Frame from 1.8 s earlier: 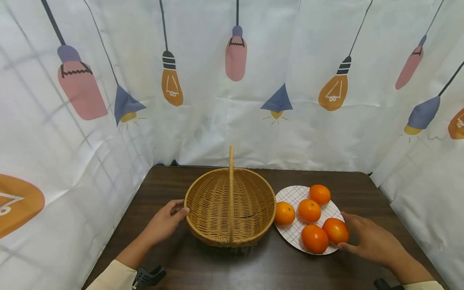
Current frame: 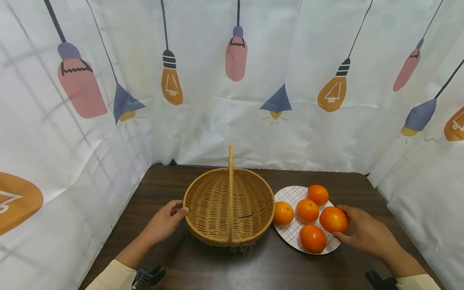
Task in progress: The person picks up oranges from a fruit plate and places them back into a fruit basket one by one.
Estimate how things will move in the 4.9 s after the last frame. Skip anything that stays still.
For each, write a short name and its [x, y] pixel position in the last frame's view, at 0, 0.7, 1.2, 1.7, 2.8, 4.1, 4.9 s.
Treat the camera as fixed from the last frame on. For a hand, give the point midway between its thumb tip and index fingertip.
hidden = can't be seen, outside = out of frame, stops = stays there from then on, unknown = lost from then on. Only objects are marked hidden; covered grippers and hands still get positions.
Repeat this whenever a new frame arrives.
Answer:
orange: [334, 220] [324, 215] [315, 211] [307, 208] [293, 204] [276, 206] [238, 223]
right hand: [330, 224] [320, 217] [312, 213] [304, 209] [287, 204] [267, 202] [271, 206]

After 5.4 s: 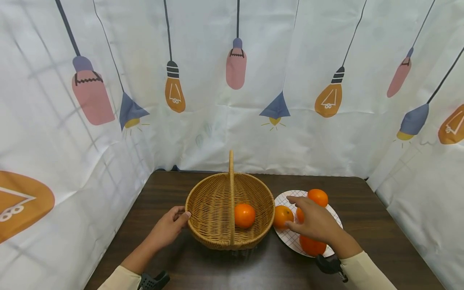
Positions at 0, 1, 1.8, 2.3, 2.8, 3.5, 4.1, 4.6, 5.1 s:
orange: [313, 242] [313, 242] [313, 242] [313, 242] [314, 241] [314, 240] [311, 228] [306, 220] [301, 214]
right hand: [280, 214] [296, 221] [307, 233] [309, 239] [309, 243] [308, 243] [307, 232] [301, 223] [296, 217]

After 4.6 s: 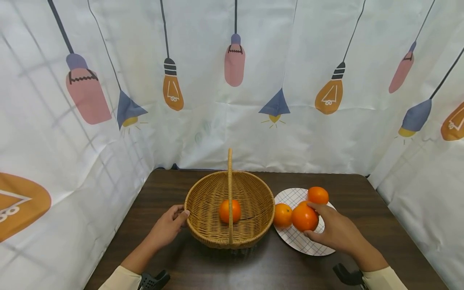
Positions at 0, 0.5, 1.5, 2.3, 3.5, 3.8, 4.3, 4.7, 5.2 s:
orange: [305, 218] [300, 213] [288, 206] [276, 201] [242, 223] stops
right hand: [301, 222] [296, 216] [284, 207] [272, 202] [263, 205] [265, 207] [273, 209] [278, 212] [280, 215]

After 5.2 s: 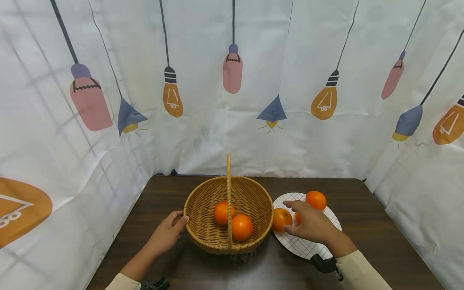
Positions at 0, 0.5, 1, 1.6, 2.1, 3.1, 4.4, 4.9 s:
orange: [282, 220] [282, 220] [282, 220] [279, 219] [280, 219] [288, 211] [285, 203] [282, 200]
right hand: [278, 219] [276, 219] [274, 221] [271, 221] [272, 221] [280, 213] [278, 205] [274, 201]

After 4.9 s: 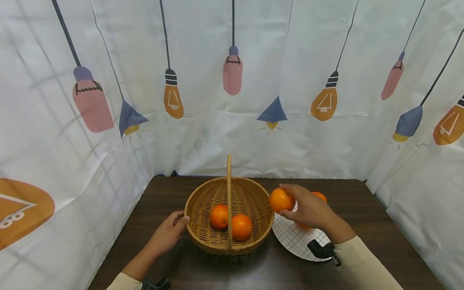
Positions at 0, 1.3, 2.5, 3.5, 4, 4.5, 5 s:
orange: [282, 201] [267, 198] [238, 206] stops
right hand: [274, 202] [258, 199] [269, 206] [284, 213] [292, 215] [298, 217] [301, 218]

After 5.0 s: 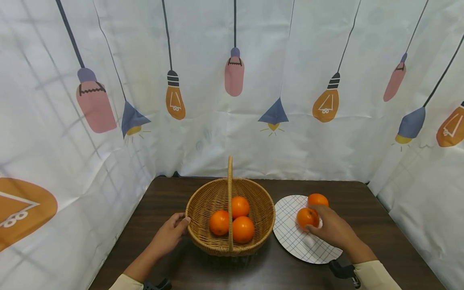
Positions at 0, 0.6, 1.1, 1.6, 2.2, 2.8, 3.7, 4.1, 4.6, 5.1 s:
orange: [307, 219] [307, 219] [308, 219] [306, 219] [304, 214] [301, 209] [293, 203] [289, 200] [284, 197] [278, 196]
right hand: [302, 220] [302, 219] [301, 220] [300, 221] [297, 215] [293, 210] [286, 203] [282, 201] [277, 198] [270, 196]

